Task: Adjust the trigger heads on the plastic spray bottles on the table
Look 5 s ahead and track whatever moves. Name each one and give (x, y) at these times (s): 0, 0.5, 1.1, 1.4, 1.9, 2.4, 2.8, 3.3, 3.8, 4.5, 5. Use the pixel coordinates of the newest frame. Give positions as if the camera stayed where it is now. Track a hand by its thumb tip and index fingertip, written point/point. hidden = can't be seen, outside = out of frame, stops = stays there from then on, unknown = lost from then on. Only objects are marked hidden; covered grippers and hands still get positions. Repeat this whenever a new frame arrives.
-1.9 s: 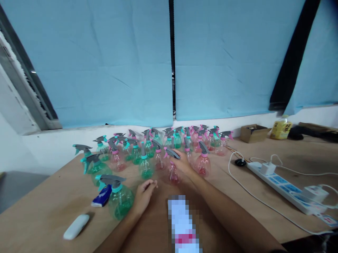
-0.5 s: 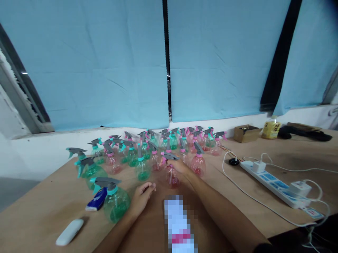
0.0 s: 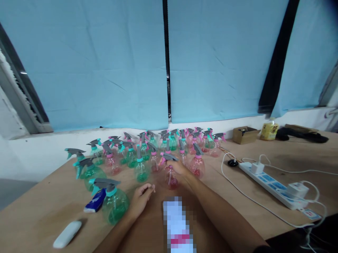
pink spray bottle: (172, 175) (171, 175) (171, 175) (172, 174) (154, 180) (147, 181) (131, 183) (127, 179) (122, 179) stops
green spray bottle: (141, 168) (141, 168) (141, 168) (141, 168) (141, 168) (141, 168) (141, 168) (141, 168) (141, 167) (167, 174) (168, 176)
left hand: (154, 185)/(153, 194) (154, 185)/(153, 194) (155, 185)/(153, 195) (155, 185)/(153, 195) (156, 188)/(154, 199) (161, 198)/(159, 207) (156, 194)/(154, 202) (144, 182)/(143, 187) (144, 185)/(141, 184) (150, 183)/(145, 191) (152, 184)/(147, 193)
right hand: (168, 164)/(166, 164) (168, 165)/(165, 165) (166, 164)/(163, 163) (170, 161)/(168, 156) (157, 174)/(151, 172) (150, 184)/(148, 172) (151, 186)/(144, 181) (151, 172)/(145, 171) (142, 168)/(135, 161) (161, 161)/(165, 154) (162, 164)/(156, 162)

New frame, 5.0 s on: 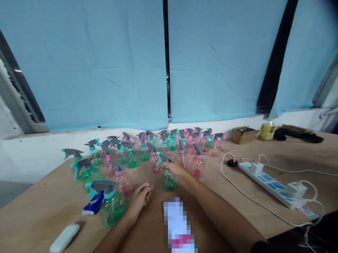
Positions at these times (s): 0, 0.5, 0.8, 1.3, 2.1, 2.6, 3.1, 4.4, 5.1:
green spray bottle: (168, 176) (167, 178) (167, 178) (167, 179) (168, 178) (168, 178) (163, 178) (136, 170) (136, 170)
left hand: (152, 185)/(147, 194) (153, 186)/(148, 195) (153, 186)/(148, 195) (154, 186)/(148, 195) (153, 187)/(148, 195) (154, 187)/(149, 195) (157, 189)/(151, 198) (150, 183)/(146, 176) (148, 183)/(143, 176)
right hand: (162, 164)/(156, 162) (161, 167)/(155, 165) (162, 167)/(155, 165) (163, 168)/(156, 167) (164, 168)/(159, 169) (163, 168)/(159, 169) (158, 165)/(156, 164) (155, 171)/(152, 162) (152, 166)/(150, 157)

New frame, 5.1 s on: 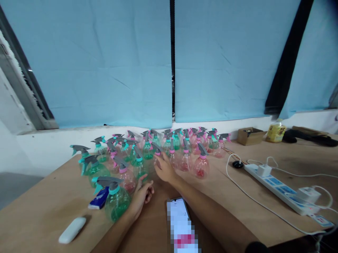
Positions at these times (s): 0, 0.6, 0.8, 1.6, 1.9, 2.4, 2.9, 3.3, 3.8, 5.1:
pink spray bottle: (158, 160) (169, 169) (170, 171) (175, 175) (176, 176) (174, 176) (174, 175) (174, 175) (174, 175) (164, 171)
left hand: (151, 181)/(146, 174) (153, 181)/(149, 175) (153, 182)/(150, 175) (153, 182)/(152, 176) (154, 182)/(154, 178) (156, 185)/(157, 189) (157, 185)/(158, 189) (157, 185)/(157, 189) (157, 185)/(157, 189) (156, 183)/(159, 182)
right hand: (156, 164)/(153, 155) (167, 163)/(171, 168) (168, 161)/(173, 168) (169, 166)/(165, 163) (170, 167)/(166, 167) (170, 167)/(166, 166) (170, 166)/(165, 165) (171, 164)/(166, 164) (170, 166)/(167, 166) (162, 168)/(160, 164)

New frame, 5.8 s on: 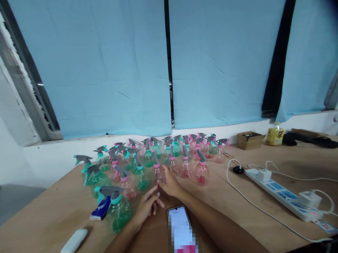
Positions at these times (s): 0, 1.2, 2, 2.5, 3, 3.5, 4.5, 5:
pink spray bottle: hidden (171, 165) (173, 173) (177, 179) (174, 184) stops
left hand: (159, 191)/(157, 185) (160, 193)/(163, 195) stops
right hand: (159, 181)/(161, 165) (167, 170)/(168, 162) (171, 165)/(176, 156) (173, 169)/(167, 168) (169, 175)/(164, 174) stops

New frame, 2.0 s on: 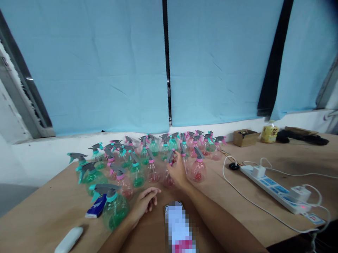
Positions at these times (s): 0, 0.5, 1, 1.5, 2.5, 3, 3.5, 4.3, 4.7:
pink spray bottle: (170, 171) (176, 176) (173, 182) (173, 183) (172, 182) (172, 182) (172, 182) (171, 182) (170, 172)
right hand: (168, 162)/(173, 154) (170, 166)/(165, 165) (166, 173)/(161, 172) (166, 172)/(160, 171) (166, 172)/(161, 172) (165, 172)/(161, 172) (164, 173)/(162, 173) (165, 172)/(164, 174) (166, 170)/(166, 159)

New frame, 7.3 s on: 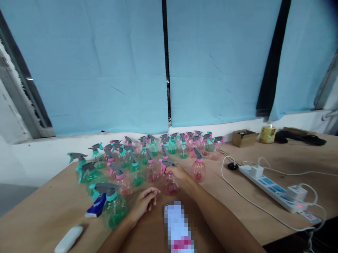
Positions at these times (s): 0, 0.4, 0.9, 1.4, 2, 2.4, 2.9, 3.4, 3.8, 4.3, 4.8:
pink spray bottle: (172, 179) (171, 179) (171, 179) (171, 179) (171, 179) (177, 175) (181, 167) (180, 162) stops
pink spray bottle: (199, 167) (199, 167) (199, 167) (199, 167) (199, 167) (199, 167) (199, 167) (199, 167) (199, 167) (199, 167) (192, 172)
right hand: (166, 170)/(162, 172) (166, 170)/(163, 171) (167, 170)/(163, 171) (167, 171)/(164, 171) (166, 170)/(162, 169) (173, 165)/(171, 167) (178, 163)/(179, 152) (178, 161)/(182, 151) (179, 164)/(188, 152) (199, 156)/(207, 146) (188, 163)/(187, 161)

